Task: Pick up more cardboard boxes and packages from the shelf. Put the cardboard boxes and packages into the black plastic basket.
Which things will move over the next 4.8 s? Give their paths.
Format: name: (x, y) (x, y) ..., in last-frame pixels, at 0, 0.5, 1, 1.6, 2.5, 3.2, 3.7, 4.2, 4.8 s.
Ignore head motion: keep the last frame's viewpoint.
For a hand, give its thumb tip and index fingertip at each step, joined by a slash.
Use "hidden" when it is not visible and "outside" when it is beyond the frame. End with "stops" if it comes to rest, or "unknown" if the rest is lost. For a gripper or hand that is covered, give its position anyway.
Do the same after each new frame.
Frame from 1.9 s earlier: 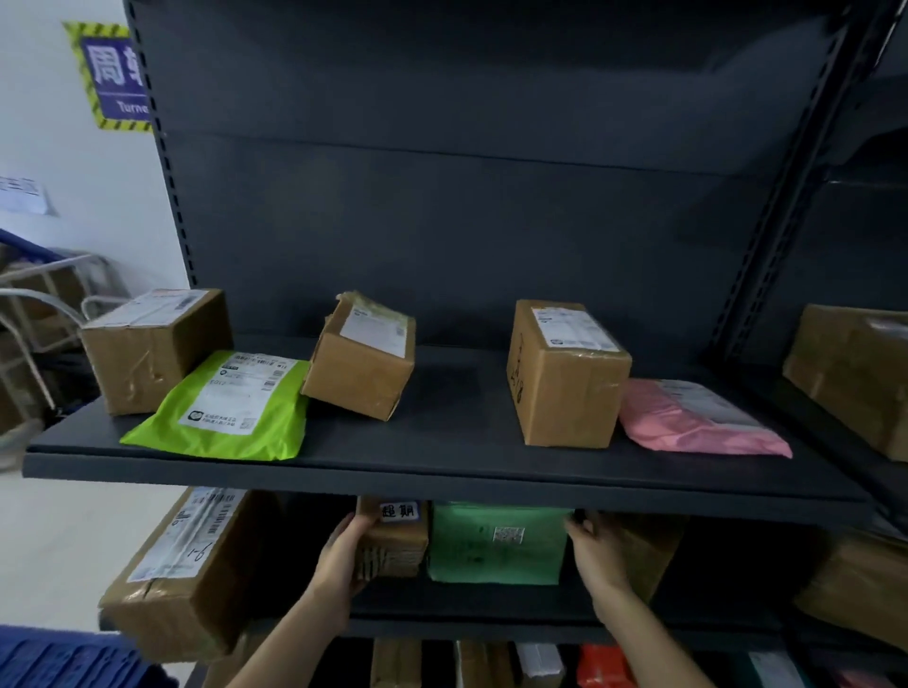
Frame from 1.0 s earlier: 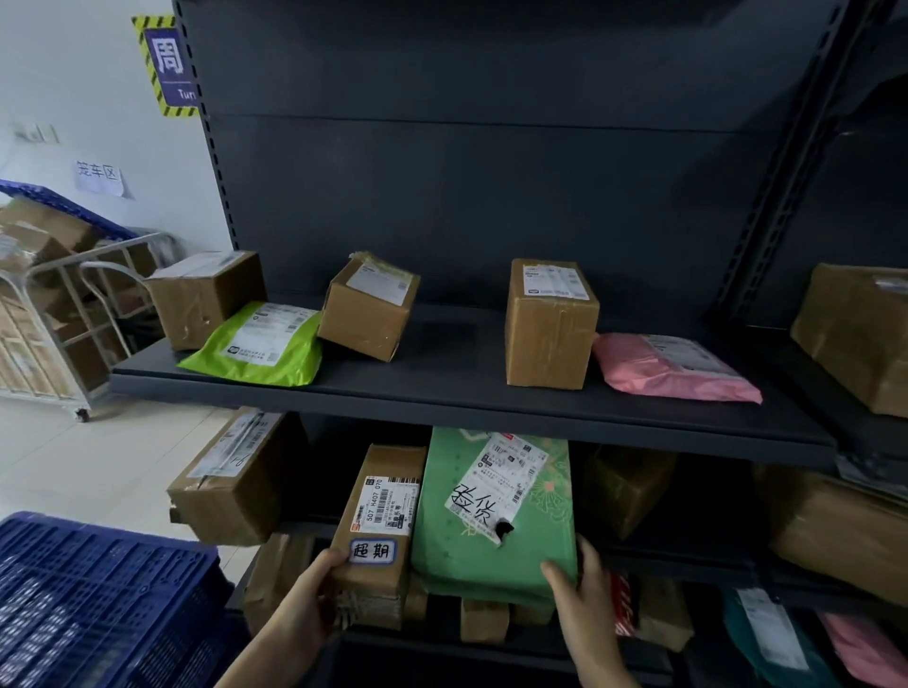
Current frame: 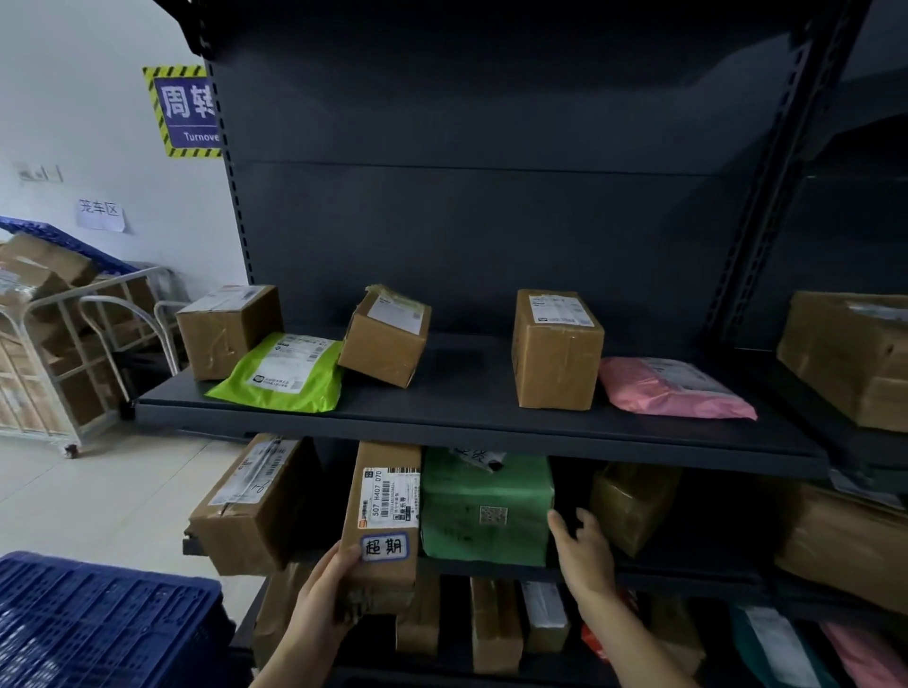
narrow cardboard box with blue-bordered sticker: (383, 525) (391, 559) (509, 565) (591, 558) (641, 561) (659, 560) (670, 564) (724, 581) outside
green cardboard box: (487, 506) (507, 506) stops
cardboard box with red-bordered sticker: (633, 504) (633, 504) (633, 504) (644, 501) (672, 518) (706, 549) (742, 559) (815, 586) (737, 682)
left hand: (366, 550)/(367, 545) (365, 589)/(373, 581) (504, 621)/(488, 590) (593, 612)/(569, 582) (650, 607)/(613, 583) (663, 599)/(632, 575) (670, 601)/(644, 583) (732, 627)/(694, 600) outside
right hand: (551, 513)/(575, 507) (613, 552)/(632, 542) (672, 550)/(678, 534) (675, 548)/(674, 519) (675, 504)/(695, 487) (764, 561)/(761, 551) (818, 581)/(812, 571) outside outside

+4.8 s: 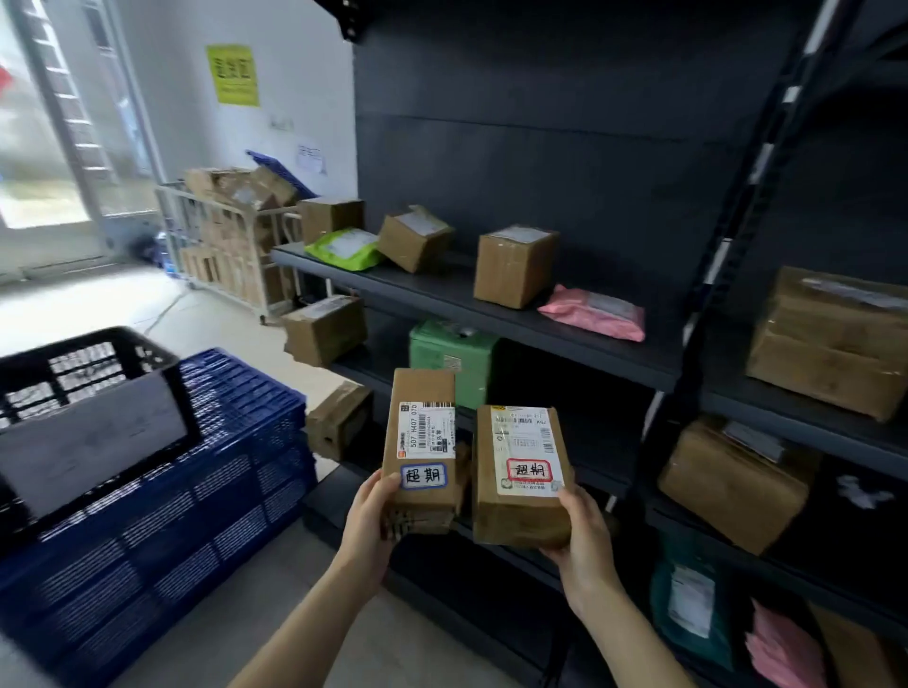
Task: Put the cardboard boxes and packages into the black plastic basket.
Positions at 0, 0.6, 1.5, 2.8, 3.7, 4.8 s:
narrow cardboard box with blue-bordered sticker: (421, 448) outside outside outside (30, 450) (25, 478)
cardboard box with red-bordered sticker: (521, 472) (163, 430) (46, 328) (80, 364) (129, 428) (113, 439)
left hand: (400, 479)/(410, 472) outside outside outside outside/(0, 453) (13, 470)/(11, 471)
right hand: (555, 489)/(552, 477) (209, 431)/(215, 421) (83, 325)/(92, 329) (102, 354)/(107, 358) (137, 411)/(128, 418) (109, 425)/(106, 423)

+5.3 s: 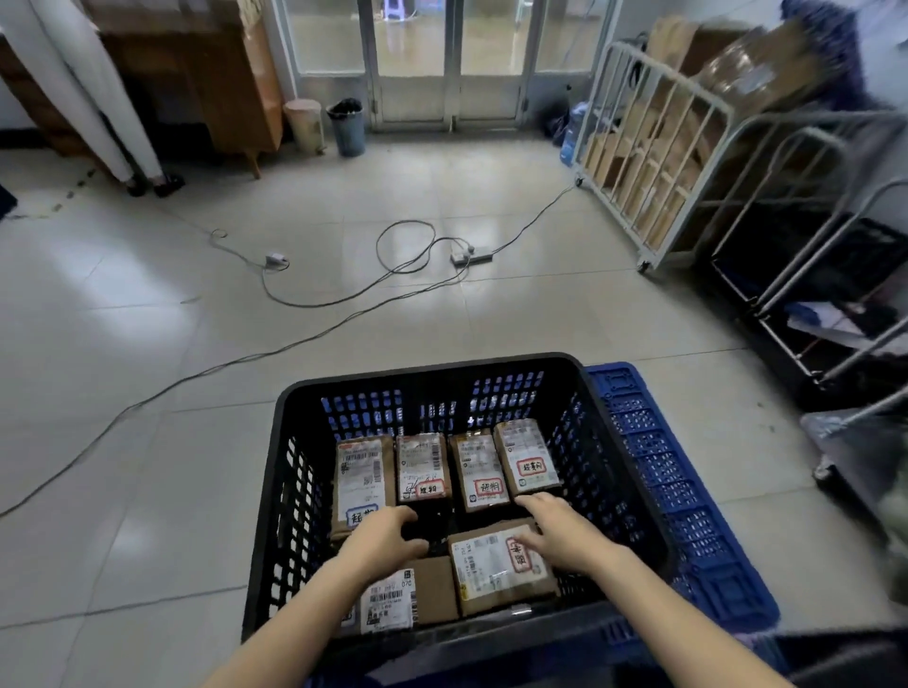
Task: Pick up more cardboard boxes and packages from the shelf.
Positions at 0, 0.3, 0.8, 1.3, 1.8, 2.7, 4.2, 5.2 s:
cardboard box with red-bordered sticker: (499, 565) (517, 577) (517, 577) hidden hidden hidden hidden hidden
left hand: (429, 538)/(416, 504) (508, 551)/(492, 498) outside/(840, 653) unknown
right hand: (510, 529)/(512, 490) (588, 552)/(594, 504) outside unknown

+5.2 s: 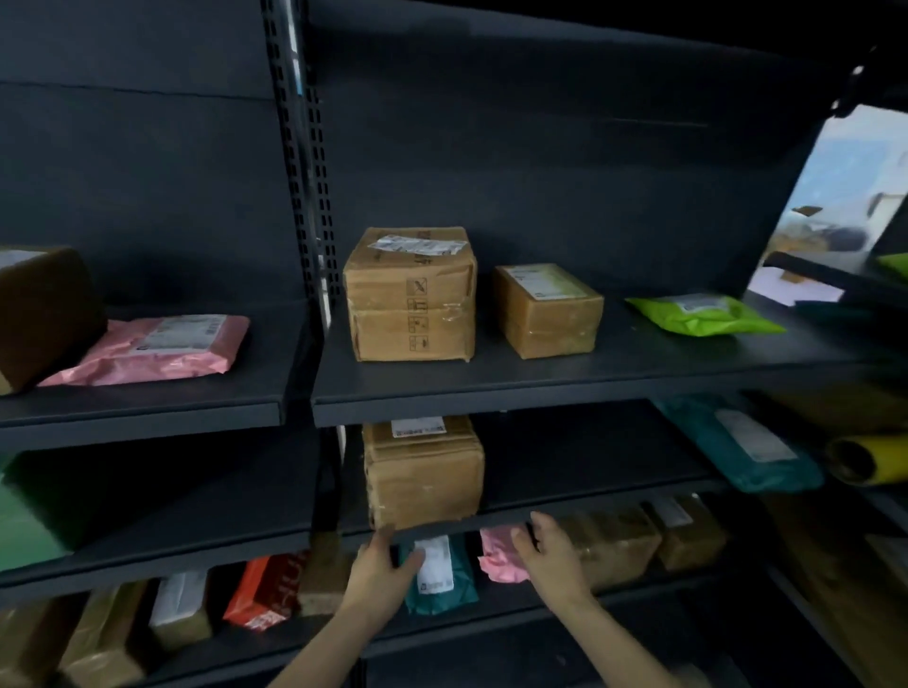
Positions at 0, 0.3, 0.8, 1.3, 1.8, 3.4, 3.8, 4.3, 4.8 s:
large SF cardboard box: (610, 545) (610, 545) (610, 545) (610, 545) (610, 545) (610, 545) (597, 532) (610, 533) (600, 529)
small brown box with white label: (685, 529) (685, 529) (685, 529) (685, 529) (678, 525) (668, 520) stops
left hand: (421, 541)/(391, 519) (494, 587)/(466, 553) (686, 591)/(652, 566) (704, 572)/(668, 542) (638, 569)/(611, 551) (575, 555)/(551, 538) (576, 551)/(571, 539) (590, 601)/(591, 582) (582, 562)/(569, 543)
right hand: (515, 530)/(527, 514) (602, 588)/(602, 569) (769, 576)/(767, 561) (751, 567)/(752, 557) (666, 538)/(692, 511) (692, 516)/(705, 516) (650, 533)/(645, 518) (667, 585)/(667, 560) (657, 545)/(653, 529)

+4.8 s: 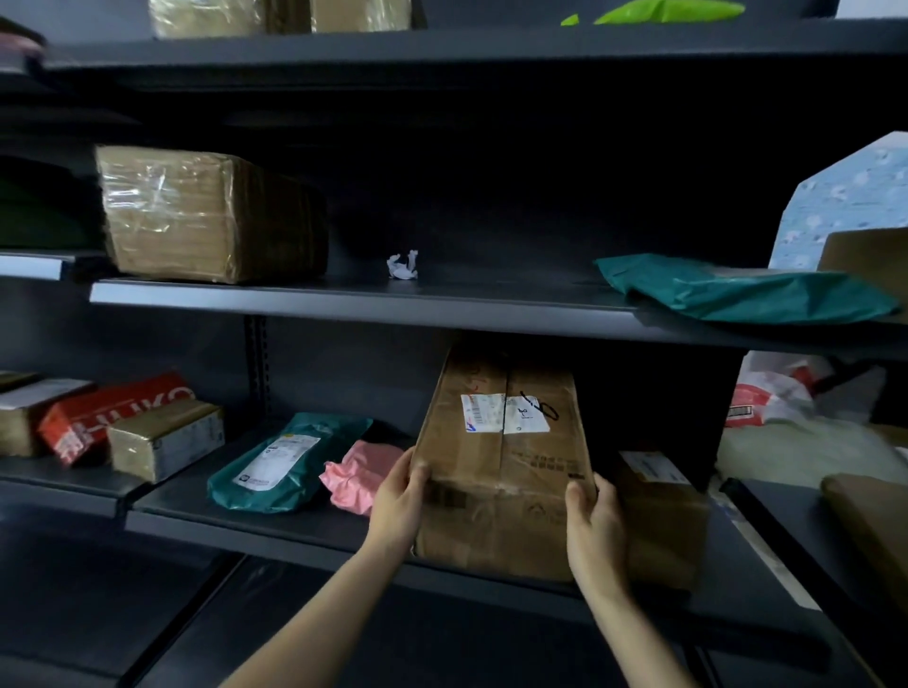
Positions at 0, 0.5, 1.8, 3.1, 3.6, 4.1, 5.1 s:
large SF cardboard box: (502, 461) (501, 481) (527, 484) stops
pink mailer with red-bordered sticker: (362, 475) (369, 477) (390, 477) (367, 503) (303, 472) (184, 494) (156, 492)
teal mailer with white label: (284, 462) (284, 462) (284, 462) (284, 462) (284, 462) (287, 459) (309, 453)
left hand: (424, 460)/(424, 442) (389, 475)/(384, 462) (261, 498)/(261, 470) (259, 502)/(265, 481) (259, 477)/(265, 472) (137, 491)/(142, 490) (101, 468)/(106, 469)
right hand: (573, 483)/(583, 469) (536, 494)/(562, 462) (380, 495)/(397, 499) (348, 507)/(372, 504) (327, 472)/(327, 474) (271, 487)/(305, 479) (262, 451)/(292, 430)

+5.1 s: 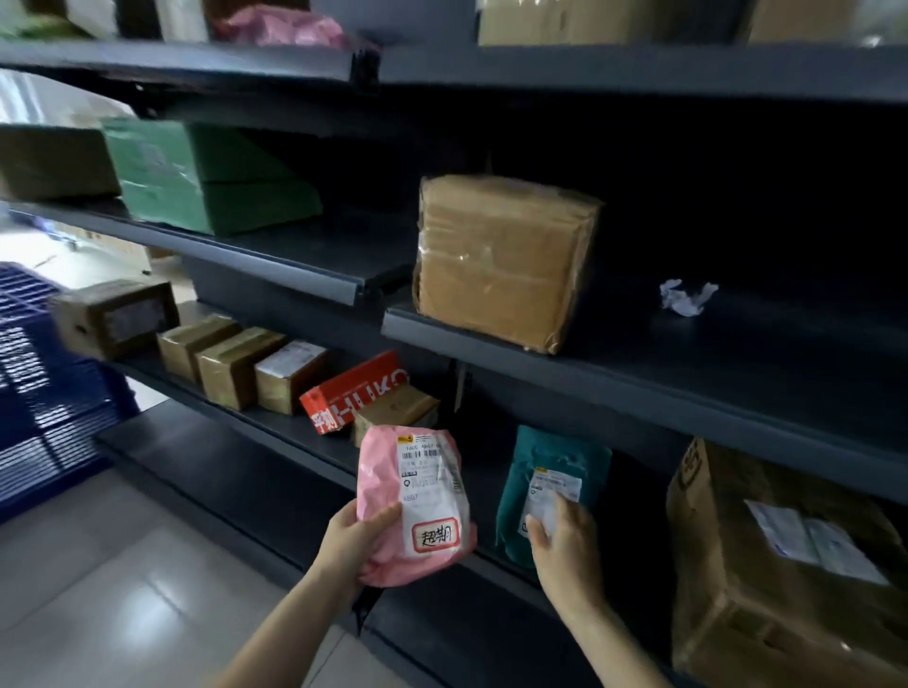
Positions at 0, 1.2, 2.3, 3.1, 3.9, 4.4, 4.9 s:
pink mailer with red-bordered sticker: (413, 504) outside (256, 374) (302, 406) (308, 416) (280, 406) (257, 402)
small taped box with white and yellow label: (394, 411) (394, 411) (394, 413) (430, 438) (444, 443) (440, 452) (440, 452)
red box with white lettering: (352, 392) (352, 392) (352, 392) (352, 392) (352, 392) (371, 407) (389, 413)
left hand: (400, 509)/(398, 504) outside (241, 375)/(250, 377) (284, 406)/(303, 406) (289, 417)/(309, 417) (265, 406)/(279, 404) (242, 404)/(257, 402)
right hand: (531, 513)/(551, 487) (157, 314)/(243, 319) (347, 405)/(402, 411) (382, 505)/(398, 463) (416, 459)/(471, 458) (337, 415)/(377, 400) (337, 411)/(378, 405)

